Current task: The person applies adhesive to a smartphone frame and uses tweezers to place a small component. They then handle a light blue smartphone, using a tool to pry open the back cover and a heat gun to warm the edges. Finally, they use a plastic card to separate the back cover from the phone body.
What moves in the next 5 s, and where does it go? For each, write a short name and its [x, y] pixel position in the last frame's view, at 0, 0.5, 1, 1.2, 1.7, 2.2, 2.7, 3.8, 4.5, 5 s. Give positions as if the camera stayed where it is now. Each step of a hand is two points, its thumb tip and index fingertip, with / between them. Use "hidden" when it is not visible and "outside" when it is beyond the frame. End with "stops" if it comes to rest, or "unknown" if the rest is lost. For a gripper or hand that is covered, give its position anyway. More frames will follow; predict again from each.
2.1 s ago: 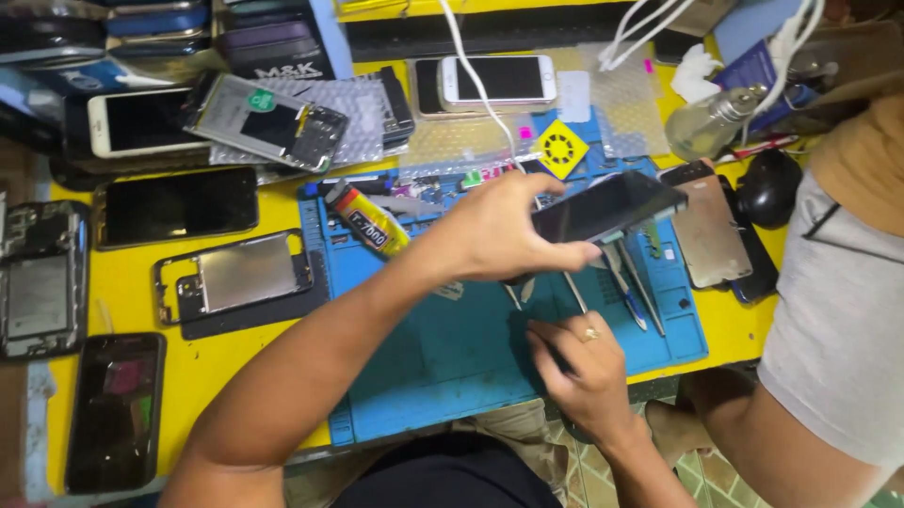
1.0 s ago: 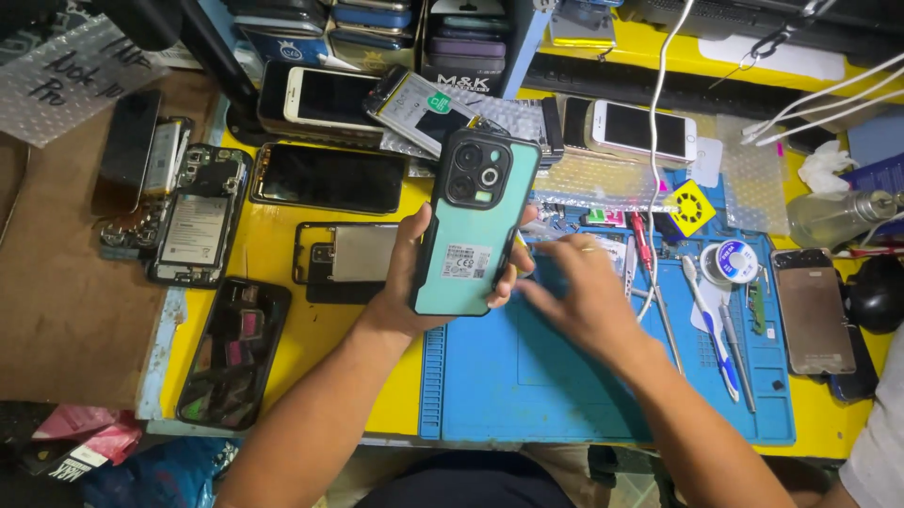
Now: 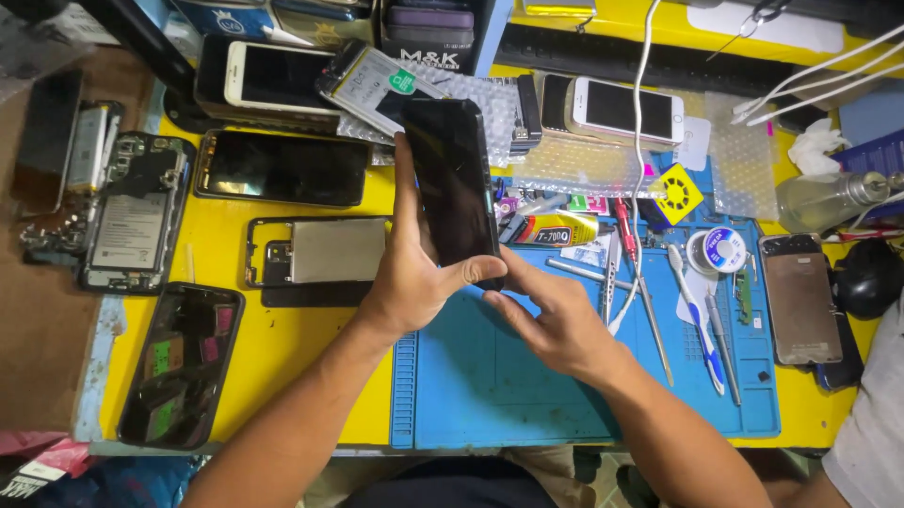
light blue smartphone: [452, 186] [467, 194] [464, 185] [467, 205] [510, 220] [500, 216] [485, 213] [544, 256] [555, 265] [519, 271]
clear phone case with black rim: [452, 186] [467, 194] [464, 185] [467, 205] [510, 220] [500, 216] [485, 213] [544, 256] [558, 263] [560, 290]
left hand: [511, 260]/[404, 133] [518, 280]/[422, 152] [521, 276]/[419, 151] [522, 273]/[422, 173] [520, 275]/[453, 206] [526, 278]/[442, 191] [524, 292]/[432, 170] [493, 299]/[521, 233] [504, 307]/[529, 238] [508, 333]/[543, 264]
right hand: [496, 299]/[490, 245] [501, 309]/[513, 256] [509, 307]/[505, 257] [515, 298]/[508, 267] [520, 287]/[508, 258] [518, 285]/[501, 250] [506, 297]/[495, 254] [608, 257]/[609, 221] [621, 258]/[604, 232] [623, 237]/[602, 226]

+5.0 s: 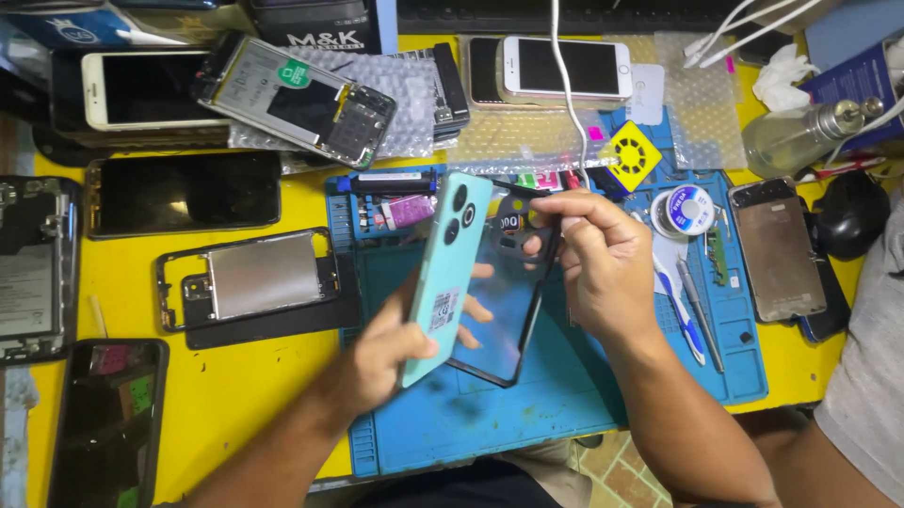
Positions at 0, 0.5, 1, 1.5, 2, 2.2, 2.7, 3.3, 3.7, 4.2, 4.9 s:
light blue smartphone: [445, 275] [375, 244] [390, 252] [403, 267] [398, 274] [396, 270] [402, 261] [441, 477] [435, 379] [428, 380] [436, 381]
clear phone case with black rim: [501, 285] [585, 221] [734, 63] [790, 1] hidden hidden hidden hidden hidden hidden hidden
yellow T-7000 glue tube: [516, 220] [516, 220] [516, 220] [516, 220] [516, 220] [516, 220] [516, 220] [516, 220] [500, 218] [499, 230] [499, 230]
left hand: [436, 350]/[476, 261] [351, 283]/[423, 203] [320, 231]/[432, 207] [337, 251]/[443, 222] [332, 247]/[440, 215] [331, 244]/[441, 217] [423, 298]/[452, 277] [490, 438]/[525, 440] [414, 305]/[508, 309] [400, 281]/[507, 310] [419, 290]/[504, 306]
right hand: [561, 217]/[537, 207] [701, 170]/[699, 118] [822, 151]/[867, 102] [873, 108]/[866, 98] outside outside [493, 332]/[482, 295] [505, 448]/[481, 423] [542, 252]/[543, 233] [565, 233]/[554, 223] [575, 253]/[591, 244]

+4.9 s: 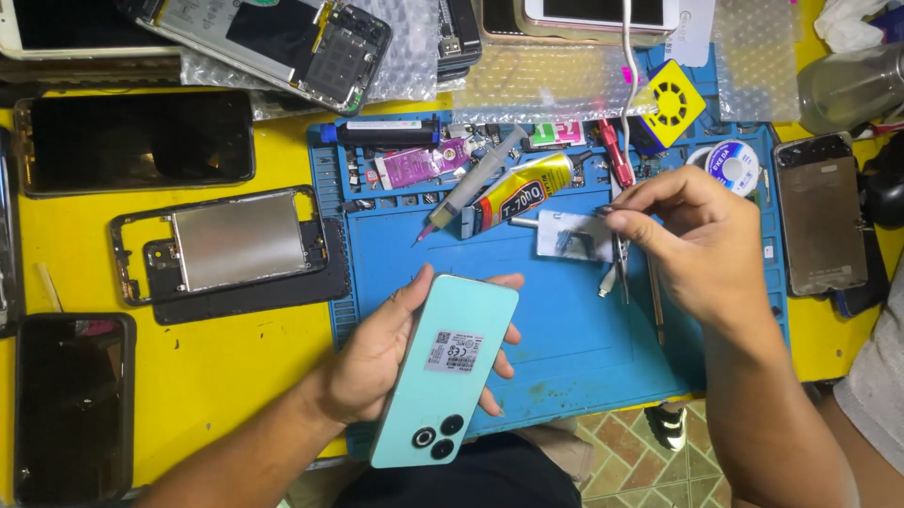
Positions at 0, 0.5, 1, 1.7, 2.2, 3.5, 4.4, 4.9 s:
light blue smartphone: [445, 371] [434, 390] [434, 398] [427, 394] stops
razor blade: [607, 212] [509, 310] [492, 324] [484, 322] [483, 321] [489, 323] [486, 325] [493, 323]
left hand: [426, 267]/[523, 284] [447, 288]/[517, 358] [464, 309]/[506, 384] [461, 307]/[480, 381] [463, 309]/[485, 378] [469, 308]/[491, 387] [472, 312]/[476, 383] [477, 311]/[485, 389]
right hand: [606, 223]/[625, 213] [530, 314]/[524, 301] [500, 340]/[501, 325] [487, 330]/[492, 319] [497, 333]/[491, 319] [501, 338]/[493, 322] stops

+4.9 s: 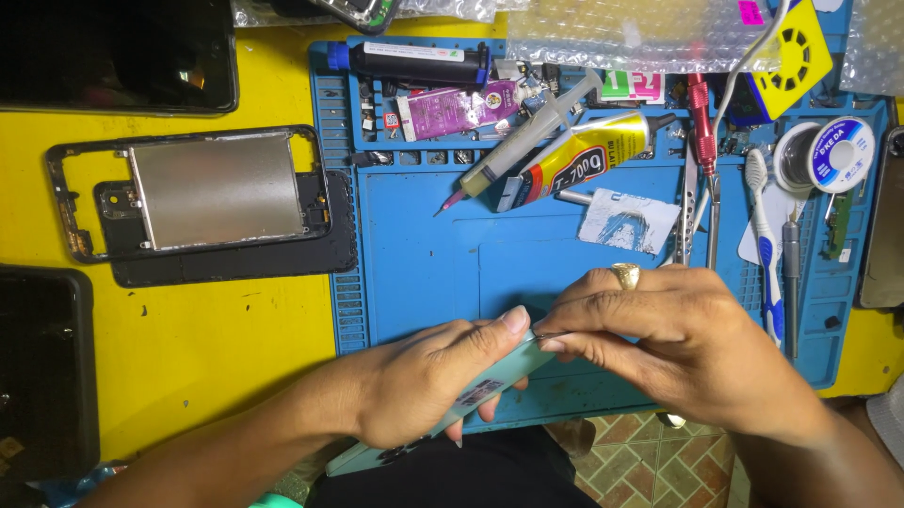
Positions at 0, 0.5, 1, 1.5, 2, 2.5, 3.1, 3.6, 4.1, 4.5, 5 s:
light blue smartphone: [449, 406] [444, 405] [445, 405] [446, 408] [444, 388] [445, 386] [448, 391] [459, 391] [454, 386] [456, 385] [463, 386]
razor blade: [542, 334] [545, 331] [541, 334] [538, 340] [520, 269] [511, 258] [509, 258] [508, 262] [509, 264] [514, 267] [518, 271]
worn translucent plastic card: [627, 222] [627, 222] [627, 222] [627, 222] [627, 222] [661, 249] [694, 276] outside outside [833, 71] [833, 71]
left hand: [521, 314]/[515, 400] [519, 305]/[516, 400] [524, 308]/[515, 401] [525, 311]/[514, 408] [486, 286]/[558, 327] [475, 283]/[560, 320] [479, 281]/[561, 323] [483, 279]/[565, 321] [484, 278]/[564, 321] [484, 276]/[563, 323] [490, 285]/[564, 329]
right hand: [556, 358]/[536, 336] [557, 358]/[536, 326] [557, 350]/[542, 332] [556, 361]/[534, 343] [816, 161]/[839, 151] [653, 255]/[650, 241] [716, 288]/[713, 271] outside outside outside outside

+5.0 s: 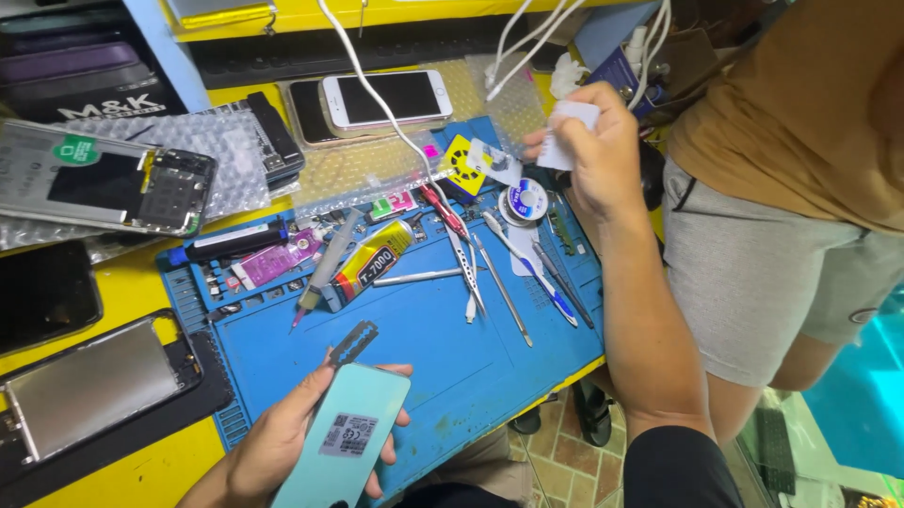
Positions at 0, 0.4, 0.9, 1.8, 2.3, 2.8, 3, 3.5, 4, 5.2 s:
light blue smartphone: [342, 447] [331, 454] [327, 456] [324, 452] [329, 452] stops
razor blade: [353, 343] [352, 340] [343, 335] [334, 333] [349, 336] [351, 338] [350, 337] [347, 339] [348, 337] [358, 341]
white printed plastic card: [568, 134] [632, 117] [647, 165] [504, 291] [491, 251] [483, 255] [493, 248] [510, 254] [537, 235] [494, 258]
glass dispenser bottle with metal top: [591, 124] [590, 126] [583, 156] [439, 282] stops
left hand: [332, 360]/[409, 372] [330, 358]/[408, 369] [324, 357]/[405, 366] [314, 355]/[396, 360] [326, 358]/[403, 365] [327, 358]/[404, 367] [327, 358]/[404, 367] [325, 357]/[404, 366] [326, 356]/[403, 365] [332, 363]/[405, 372]
right hand: [551, 118]/[565, 109] [580, 119]/[608, 102] [574, 169]/[600, 145] [472, 321]/[483, 256] [481, 268]/[469, 259] [474, 269]/[462, 259] [488, 239]/[489, 261] [499, 249]/[484, 224] [545, 272]/[525, 212] [471, 268]/[463, 255]

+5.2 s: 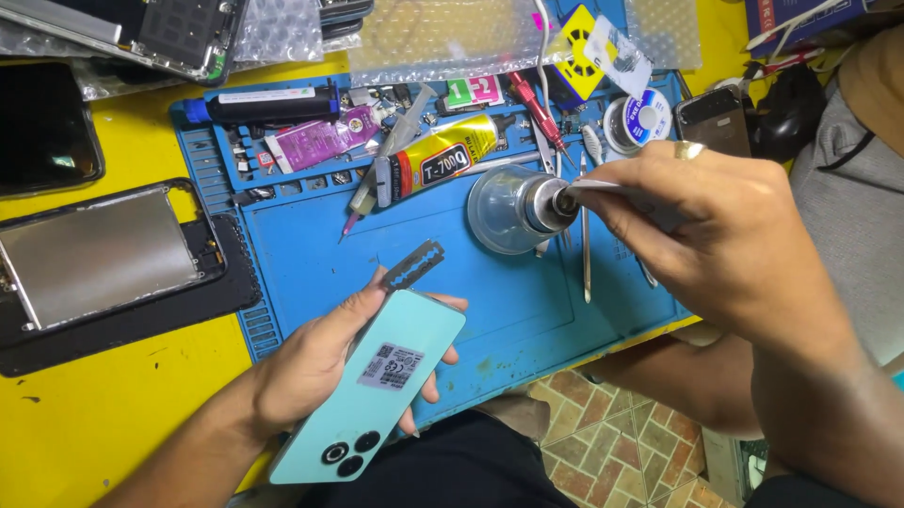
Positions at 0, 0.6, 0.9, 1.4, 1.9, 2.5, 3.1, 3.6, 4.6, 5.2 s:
light blue smartphone: [369, 387] [368, 392] [360, 390] [359, 388] [355, 390] [351, 394] [349, 393] [348, 396] [346, 403] [369, 391]
razor blade: [412, 265] [435, 286] [433, 287] [433, 283] [431, 283] [430, 285] [428, 285] [428, 289] [446, 285] [633, 199]
white printed plastic card: [621, 195] [487, 317] [455, 316] [447, 323] [442, 320] [447, 321] [447, 318] [446, 317] [461, 307] [510, 313]
left hand: [380, 288]/[460, 309] [391, 291]/[448, 352] [392, 288]/[429, 382] [390, 286]/[425, 376] [390, 290]/[425, 360] [393, 290]/[414, 363] [391, 291]/[411, 367] [397, 293]/[405, 371] [398, 296]/[441, 368] [432, 302]/[478, 336]
right hand: [586, 203]/[580, 184] [481, 318]/[476, 303] [440, 320]/[439, 302] [435, 317]/[432, 304] [421, 317]/[425, 305] [427, 325]/[430, 306] [426, 324]/[429, 307] [428, 329]/[428, 312] [492, 359]/[479, 280] [629, 227]/[636, 214]

